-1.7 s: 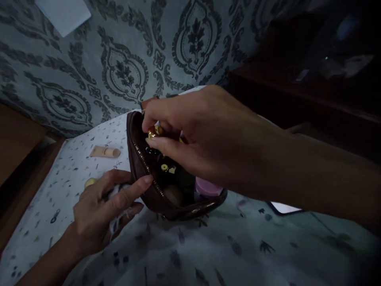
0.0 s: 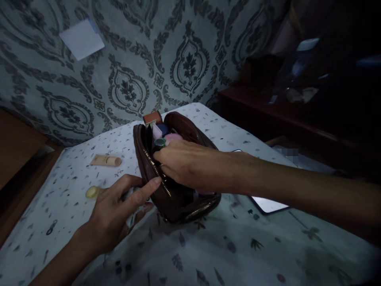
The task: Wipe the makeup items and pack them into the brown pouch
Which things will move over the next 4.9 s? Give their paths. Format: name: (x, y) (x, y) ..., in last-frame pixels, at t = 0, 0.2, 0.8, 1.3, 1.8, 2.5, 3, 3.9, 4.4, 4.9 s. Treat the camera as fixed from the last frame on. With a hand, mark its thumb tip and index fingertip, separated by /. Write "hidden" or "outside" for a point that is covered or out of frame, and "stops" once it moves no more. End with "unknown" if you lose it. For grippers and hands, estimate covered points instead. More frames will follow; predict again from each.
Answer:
white wipe: (130, 213) (131, 206) (99, 202) (95, 207) (108, 217) (109, 228) (100, 227) (103, 240) (100, 237) (96, 224)
red and silver lip gloss tube: hidden hidden (115, 203) (115, 203) (121, 207) (116, 223) (113, 225) (112, 238) (115, 235) (96, 251)
left hand: (142, 197)/(158, 180) (145, 197)/(158, 181) (108, 193)/(116, 179) (106, 199)/(110, 191) (108, 215)/(117, 205) (115, 230)/(121, 212) (106, 222)/(111, 231) (119, 269)/(111, 213) (97, 238)/(112, 225) (78, 234)/(100, 208)
right hand: (164, 172)/(170, 179) (169, 169)/(170, 177) (218, 186)/(203, 187) outside (113, 216)/(120, 204) (106, 229)/(114, 220) (107, 235)/(111, 220) (107, 242)/(111, 243) (112, 240)/(98, 221) (114, 228)/(99, 230)

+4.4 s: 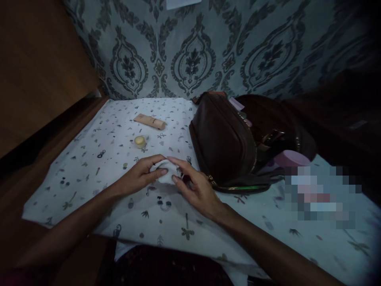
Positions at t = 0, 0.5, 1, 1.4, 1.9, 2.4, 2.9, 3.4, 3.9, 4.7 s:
white wipe: (166, 171) (172, 159) (157, 166) (144, 151) (166, 173) (166, 176) (156, 169) (158, 170) (161, 172) (153, 169)
red and silver lip gloss tube: (179, 175) (170, 177) (161, 177) (165, 176) (173, 177) (174, 179) (169, 176) (169, 176) (171, 177) (166, 175)
left hand: (170, 169)/(174, 167) (166, 157)/(172, 149) (166, 154)/(165, 156) (156, 149)/(148, 152) (166, 174)/(170, 171) (166, 179)/(176, 178) (152, 168)/(158, 166) (158, 175)/(166, 172) (162, 178)/(171, 173) (151, 169)/(156, 166)
right hand: (175, 177)/(166, 159) (184, 169)/(173, 164) (168, 186)/(153, 183) (171, 185)/(173, 169) (173, 181)/(173, 178) (174, 182)/(175, 182) (172, 180)/(173, 182) (172, 181)/(171, 179) (173, 183)/(170, 179) (171, 185)/(169, 181)

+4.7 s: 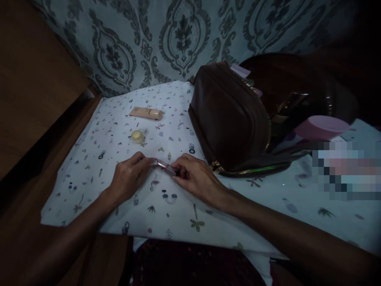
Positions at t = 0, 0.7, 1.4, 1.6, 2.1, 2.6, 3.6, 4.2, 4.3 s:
white wipe: (152, 164) (169, 171) (152, 171) (150, 171) (149, 169) (148, 168) (147, 173) (158, 178) (150, 176)
red and silver lip gloss tube: (167, 168) (173, 171) (167, 174) (167, 174) (180, 176) (165, 173) (167, 176) (168, 179) (165, 179)
left hand: (150, 164)/(155, 160) (165, 176)/(173, 174) (149, 172)/(155, 167) (148, 171)/(153, 167) (171, 178)/(173, 177) (149, 171)/(152, 165) (148, 174)/(150, 169) (157, 177)/(158, 177) (150, 175)/(150, 175)
right hand: (174, 177)/(171, 173) (176, 177)/(172, 173) (170, 180)/(167, 175) (170, 177)/(168, 175) (175, 181)/(173, 179) (171, 181)/(168, 178) (172, 179)/(163, 176) (174, 182)/(167, 178) (169, 185)/(165, 179)

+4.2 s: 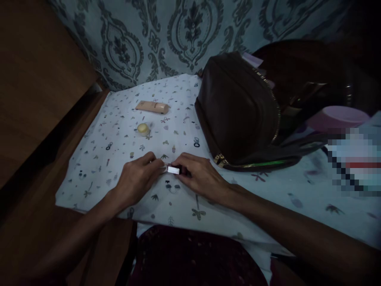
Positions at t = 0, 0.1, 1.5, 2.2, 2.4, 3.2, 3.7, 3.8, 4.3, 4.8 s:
white wipe: (163, 168) (155, 166) (151, 167) (144, 172) (145, 172) (169, 166) (148, 174) (147, 172) (148, 174) (150, 176)
red and silver lip gloss tube: (173, 170) (170, 170) (170, 171) (167, 170) (166, 172) (176, 171) (167, 171) (167, 172) (181, 170) (168, 173)
left hand: (162, 167)/(162, 167) (155, 165)/(155, 166) (154, 171)/(158, 167) (144, 173)/(149, 168) (147, 172)/(151, 168) (166, 173)/(168, 171) (148, 174)/(153, 169) (148, 173)/(152, 169) (169, 174)/(172, 171) (150, 176)/(154, 172)
right hand: (178, 173)/(171, 169) (173, 175)/(169, 170) (173, 176)/(172, 172) (174, 174)/(170, 172) (174, 173)/(168, 173) (174, 176)/(166, 157) (173, 175)/(172, 170) (173, 174)/(171, 171) (176, 175)/(166, 154) (171, 177)/(172, 171)

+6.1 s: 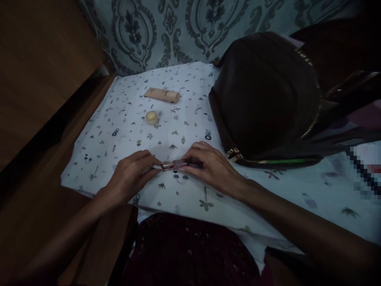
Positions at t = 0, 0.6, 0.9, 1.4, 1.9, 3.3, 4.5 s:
white wipe: (156, 167) (179, 159) (174, 168) (154, 170) (184, 165) (154, 172) (147, 147)
red and silver lip gloss tube: (176, 164) (190, 166) (186, 168) (176, 170) (192, 164) (171, 179) (172, 160)
left hand: (159, 168)/(163, 165) (182, 166)/(184, 165) (177, 168)/(178, 166) (159, 171)/(161, 168) (185, 167)/(186, 165) (163, 174)/(162, 175) (160, 140)/(161, 143)
right hand: (179, 168)/(183, 163) (183, 171)/(176, 151) (181, 172)/(177, 157) (180, 172)/(181, 169) (183, 173)/(175, 146) (176, 180)/(171, 168) (180, 164)/(175, 160)

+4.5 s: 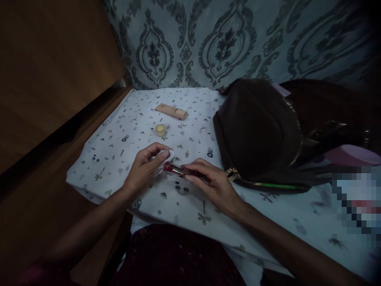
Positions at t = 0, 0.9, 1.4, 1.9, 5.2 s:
white wipe: (158, 156) (180, 158) (194, 174) (183, 169) hidden
red and silver lip gloss tube: (178, 171) (196, 167) (203, 160) (219, 181) hidden
left hand: (170, 152)/(170, 155) (188, 159)/(190, 154) (186, 180)/(202, 177) (191, 165)/(191, 172) (298, 155)/(307, 136)
right hand: (185, 176)/(181, 171) (195, 169)/(190, 168) (204, 161)/(202, 160) (236, 190)/(196, 174) unknown

